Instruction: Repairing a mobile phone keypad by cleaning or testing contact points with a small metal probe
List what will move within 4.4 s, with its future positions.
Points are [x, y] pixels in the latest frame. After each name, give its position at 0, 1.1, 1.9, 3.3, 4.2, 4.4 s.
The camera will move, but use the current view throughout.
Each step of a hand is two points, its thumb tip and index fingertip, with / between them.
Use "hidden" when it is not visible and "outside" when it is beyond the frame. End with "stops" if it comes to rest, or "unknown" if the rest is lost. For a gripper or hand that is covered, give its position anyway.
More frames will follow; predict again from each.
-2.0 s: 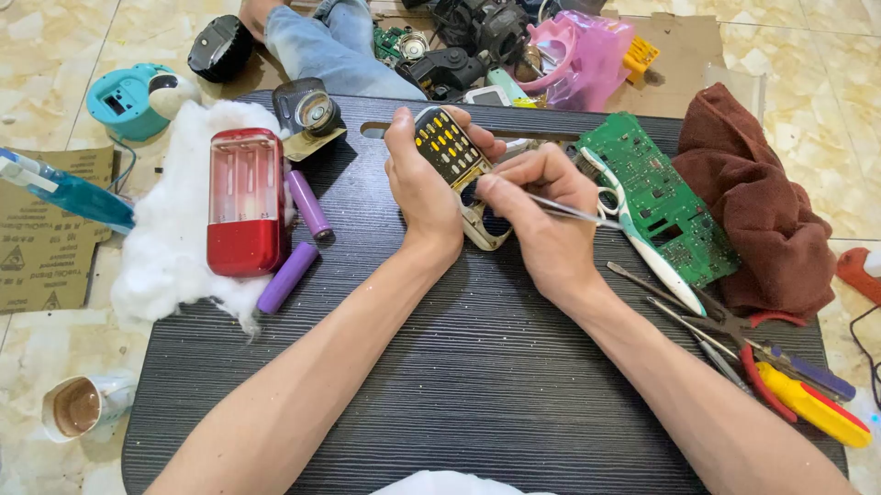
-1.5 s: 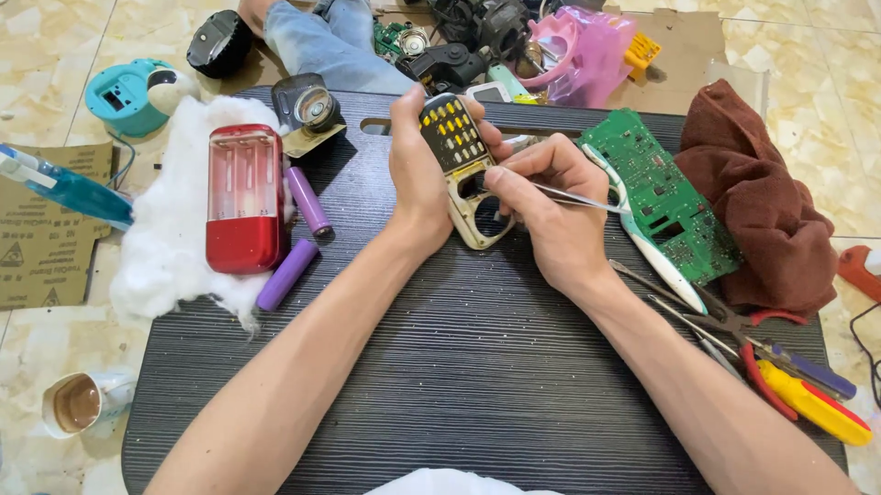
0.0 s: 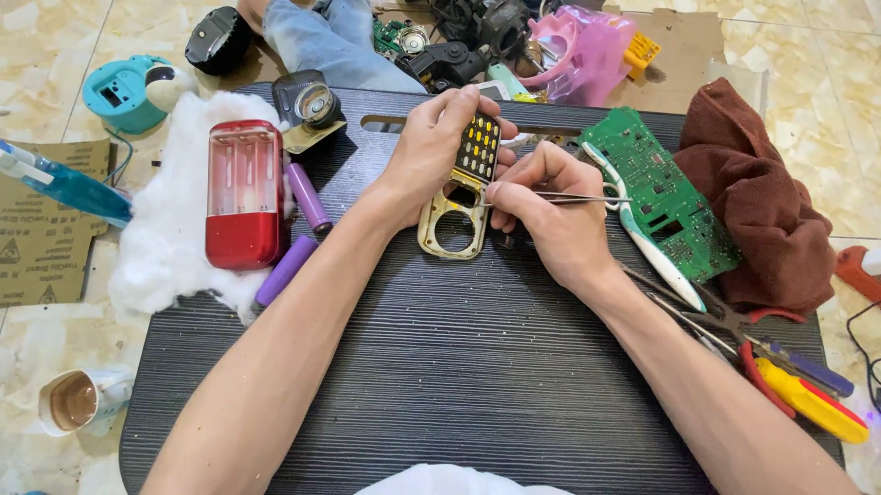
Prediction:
metal tweezers: [556, 197] [554, 196] [553, 192] [555, 191] [567, 183] [565, 181]
right hand: [495, 193]/[517, 198] [495, 188]/[514, 197] [495, 185]/[511, 192] [498, 183]/[516, 192] [512, 180]/[521, 170] [510, 179]/[521, 170]

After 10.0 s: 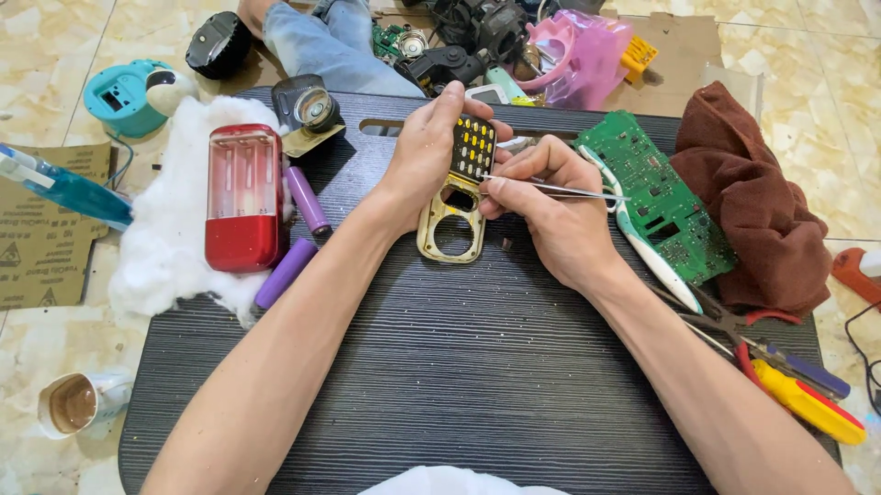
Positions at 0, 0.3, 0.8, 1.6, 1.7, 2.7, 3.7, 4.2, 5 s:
right hand: [496, 187]/[516, 180] [499, 181]/[518, 178] [497, 181]/[515, 178] [500, 194]/[516, 194] [501, 190]/[516, 193] [492, 198]/[505, 204] stops

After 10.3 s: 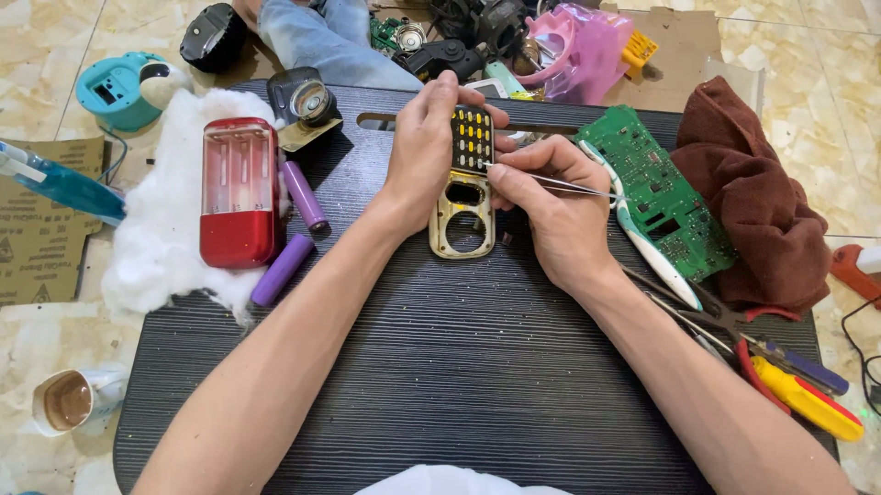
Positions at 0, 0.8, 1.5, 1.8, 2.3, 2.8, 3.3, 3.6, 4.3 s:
left hand: [446, 76]/[479, 99] [408, 86]/[439, 91] [409, 86]/[441, 87] [431, 84]/[461, 95] [445, 82]/[474, 102] [463, 88]/[487, 116] stops
right hand: [501, 175]/[511, 175] [510, 173]/[498, 159] [494, 178]/[504, 170] [499, 179]/[506, 173] [499, 181]/[508, 175] [499, 185]/[511, 179] [495, 182]/[504, 177] [495, 191]/[510, 187] [490, 198]/[502, 195]

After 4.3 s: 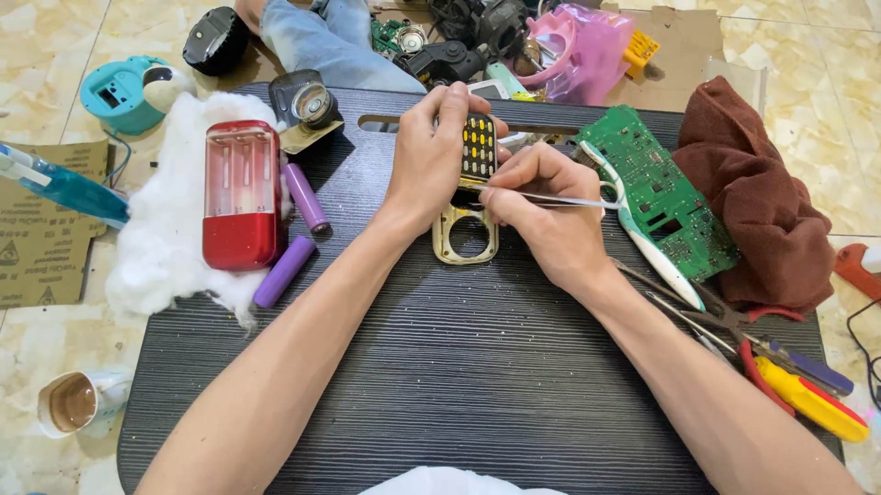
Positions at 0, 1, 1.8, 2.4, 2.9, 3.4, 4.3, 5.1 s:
metal tweezers: [548, 198] [545, 199] [553, 180] [553, 181] [546, 198] stops

